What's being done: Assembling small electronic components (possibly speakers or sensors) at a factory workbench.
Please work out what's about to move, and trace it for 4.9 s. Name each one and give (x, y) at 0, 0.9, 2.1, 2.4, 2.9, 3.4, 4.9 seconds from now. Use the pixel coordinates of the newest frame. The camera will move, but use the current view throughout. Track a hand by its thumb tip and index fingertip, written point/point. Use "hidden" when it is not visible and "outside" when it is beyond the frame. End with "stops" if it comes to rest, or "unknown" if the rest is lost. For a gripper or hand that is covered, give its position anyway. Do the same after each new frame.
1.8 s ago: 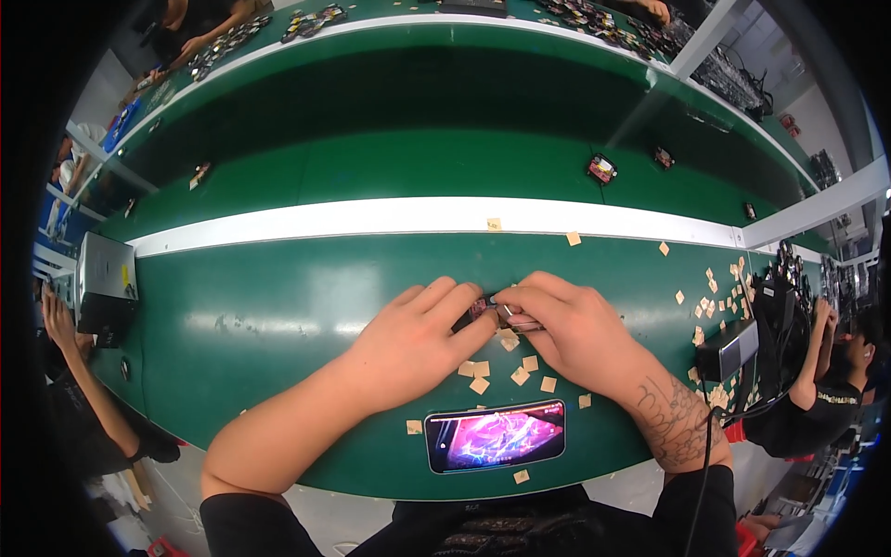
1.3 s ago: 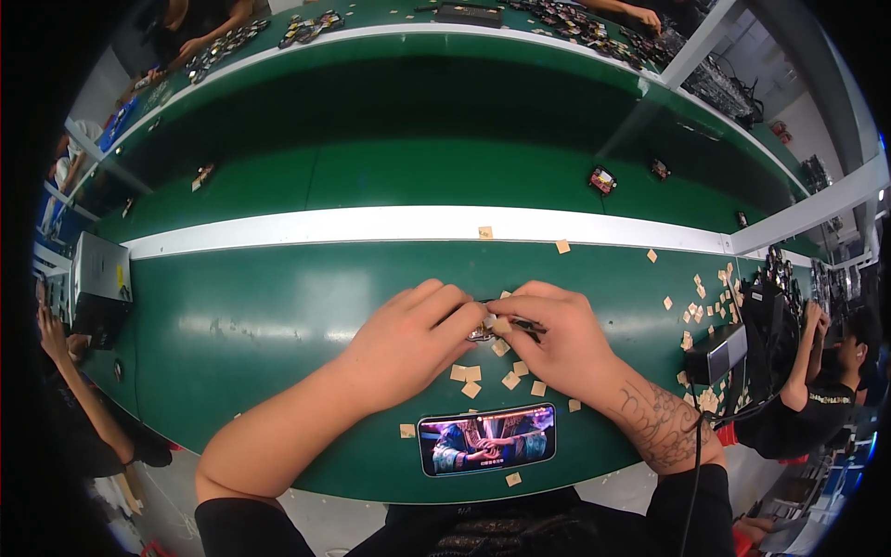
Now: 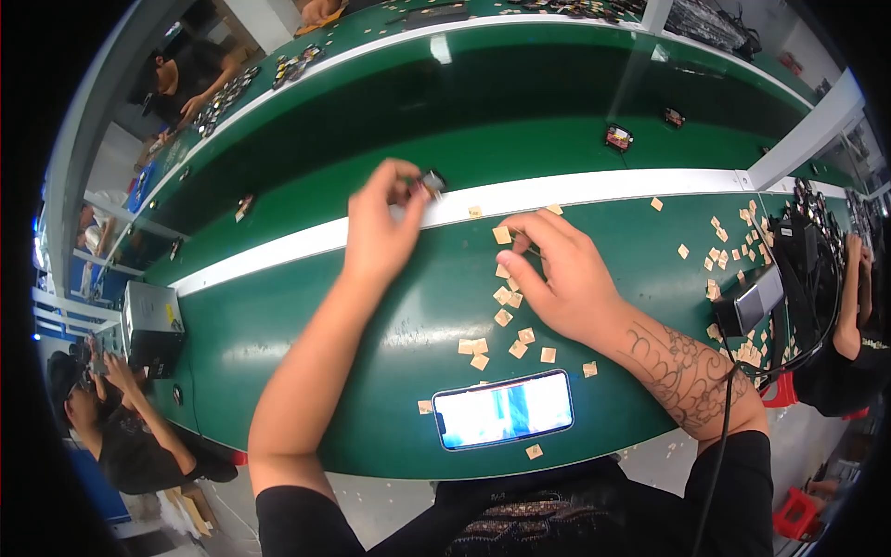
small black electronic module: (432, 182) (442, 148) stops
small black electronic module: (245, 206) (245, 206) (245, 206) (245, 206) (282, 187) (422, 244) (316, 310)
metal tweezers: (526, 245) (528, 247) hidden hidden hidden hidden (502, 242)
left hand: (428, 194)/(420, 178) (373, 155)/(375, 154) (388, 169)/(385, 177) (366, 171)/(374, 168) (286, 194)/(271, 172) (400, 256)/(408, 218) (335, 323)/(317, 287)
right hand: (508, 258)/(508, 236) (514, 245)/(506, 240) (490, 282)/(495, 279) (485, 276)/(489, 274) (483, 256)/(479, 253) (478, 239)/(472, 228) (511, 245)/(494, 237)

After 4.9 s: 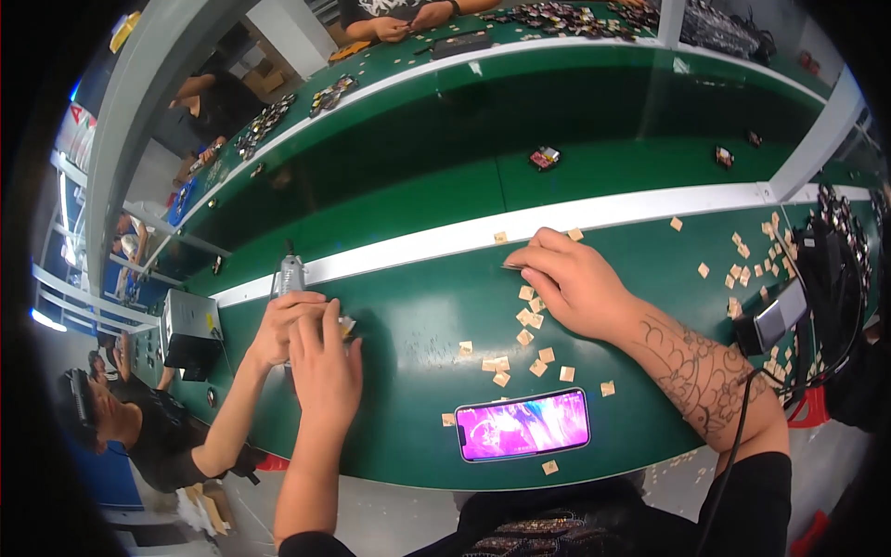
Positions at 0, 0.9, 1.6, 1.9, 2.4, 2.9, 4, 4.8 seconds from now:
metal tweezers: (521, 269) (533, 255) (554, 280) (562, 279) (552, 284) (548, 285) stops
left hand: (365, 342)/(348, 309) (485, 260)/(489, 257) (486, 274)/(507, 266) (486, 278)/(503, 267) (476, 283)/(497, 274) (500, 279)/(510, 273) (510, 293)/(510, 286) (507, 295)/(513, 287)
right hand: (530, 272)/(513, 264) (537, 258)/(526, 249) (551, 283)/(534, 273) (558, 284)/(541, 275) (547, 288)/(528, 277) (548, 288)/(532, 276) (541, 291)/(529, 282) (539, 290)/(528, 282)

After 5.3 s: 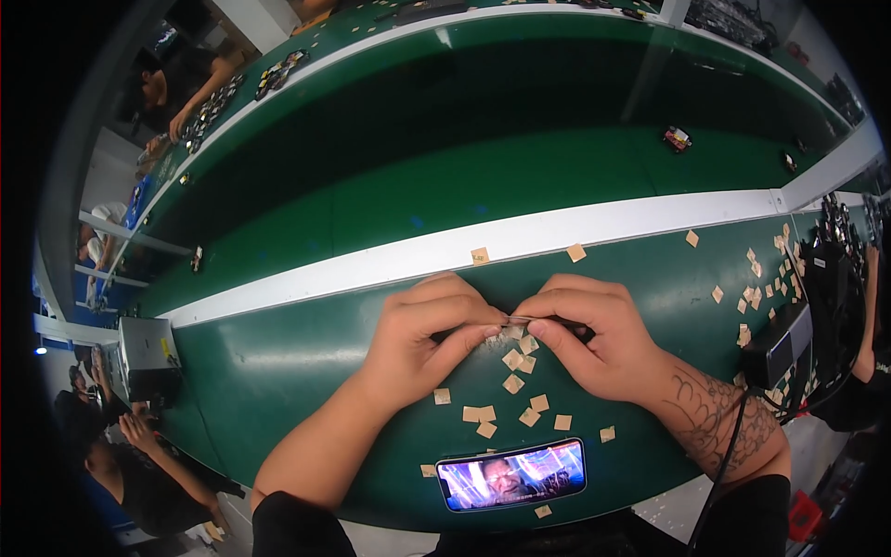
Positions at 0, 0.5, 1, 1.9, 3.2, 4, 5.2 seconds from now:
small black electronic module: (198, 258) (198, 258) (198, 258) (198, 258) (198, 258) (241, 235) (264, 210)
metal tweezers: (540, 320) (541, 323) (547, 303) (545, 306) (535, 310) (548, 269) (532, 261)
left hand: (490, 329)/(500, 317) (488, 328)/(498, 319) (471, 310)/(486, 304) (453, 303)/(481, 304) (457, 308)/(487, 301) (299, 226)/(295, 215) (268, 224)/(250, 214)
right hand: (533, 324)/(518, 314) (536, 319)/(519, 310) (542, 309)/(524, 299) (539, 311)/(519, 300) (534, 314)/(517, 302) (546, 274)/(526, 264) (530, 269)/(514, 259)

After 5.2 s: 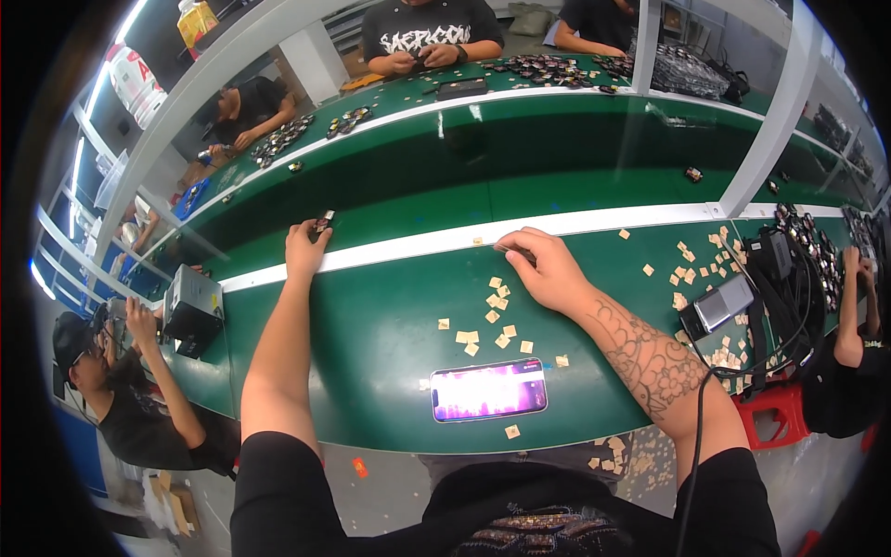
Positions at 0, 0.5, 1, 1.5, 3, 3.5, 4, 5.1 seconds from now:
small black electronic module: (322, 224) (326, 224) (477, 260) (460, 264) (463, 270) (460, 283) (474, 287) (471, 292)
metal tweezers: (512, 249) (514, 252) (507, 270) (499, 289) (517, 274) (487, 302) (522, 299) (500, 295)
left hand: (328, 230)/(314, 221) (329, 232)/(321, 220) (476, 287)/(476, 254) (486, 316)/(471, 268) (478, 318)/(483, 263) (477, 332)/(476, 274) (485, 327)/(487, 294) (478, 324)/(479, 306)
right hand: (511, 253)/(501, 248) (510, 255)/(500, 248) (516, 262)/(502, 255) (513, 294)/(503, 283) (509, 283)/(507, 270) (479, 310)/(479, 299) (502, 309)/(504, 299) (499, 303)/(491, 290)

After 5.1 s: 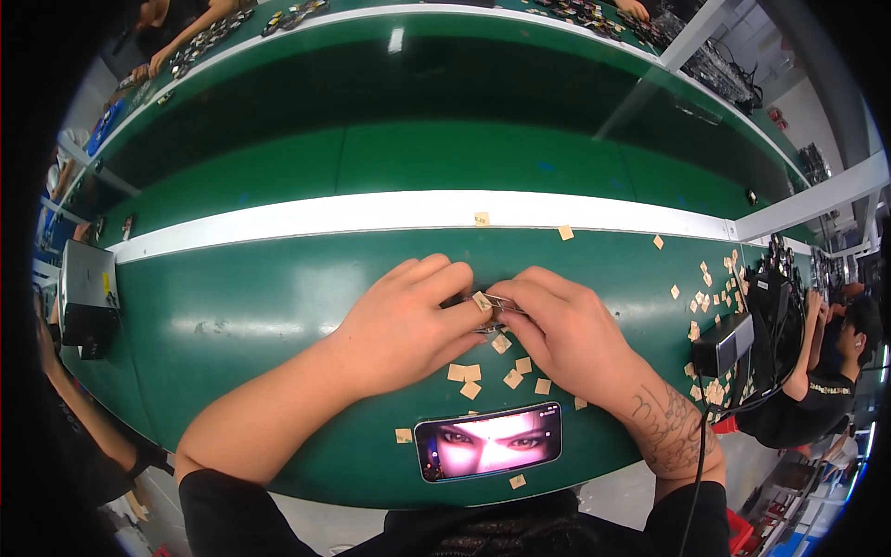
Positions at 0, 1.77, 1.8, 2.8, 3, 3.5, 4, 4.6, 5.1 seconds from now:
small black electronic module: (482, 315) (480, 317) (481, 317) (485, 308) (498, 280) (572, 162) stops
metal tweezers: (508, 305) (518, 345) (519, 342) (529, 308) (524, 330) (524, 294) (514, 266) (519, 287) (532, 285)
tan adhesive backing square: (482, 301) (495, 346) (498, 343) (502, 307) (500, 337) (500, 291) (488, 263) (491, 285) (502, 284)
left hand: (469, 338)/(476, 318) (472, 336)/(479, 303) (473, 336)/(480, 303) (466, 333)/(482, 300) (471, 343)/(495, 286) (471, 321)/(486, 260) outside outside/(617, 547) (790, 290)/(797, 162)
right hand: (505, 315)/(495, 296) (518, 329)/(496, 296) (517, 329)/(497, 296) (513, 311)/(508, 287) (504, 346)/(495, 319) (513, 302)/(513, 269) (511, 276)/(511, 253) (512, 294)/(510, 269) (520, 291)/(517, 264)

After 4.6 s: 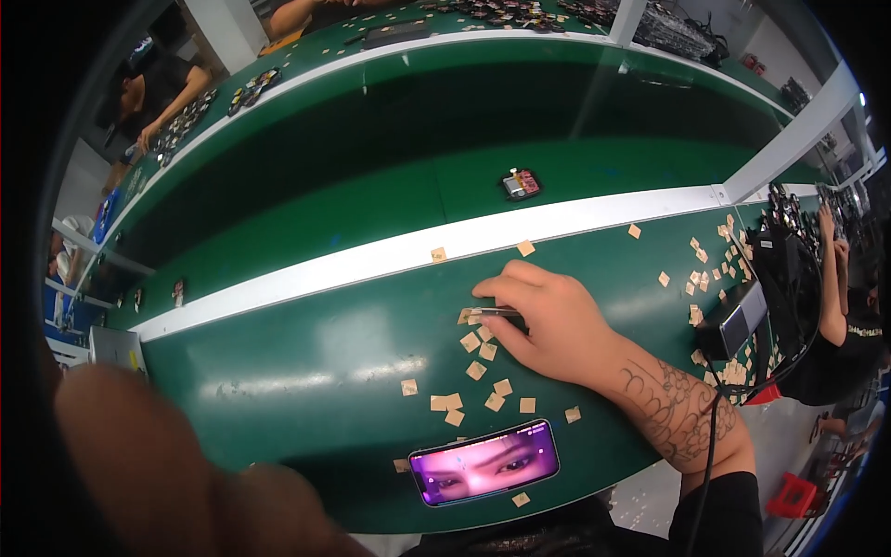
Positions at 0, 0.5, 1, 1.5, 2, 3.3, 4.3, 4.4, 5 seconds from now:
left hand: outside (682, 296)/(688, 101) (284, 335)/(283, 155) (456, 536)/(484, 469) outside outside (491, 455)/(520, 379) (492, 329)/(503, 309) (246, 234)/(237, 212)
right hand: (488, 321)/(482, 296) (495, 316)/(485, 291) (498, 319)/(491, 296) (498, 314)/(491, 294) (492, 320)/(484, 297) (495, 319)/(490, 299) (498, 326)/(495, 300) (494, 326)/(492, 304) (484, 320)/(493, 321)

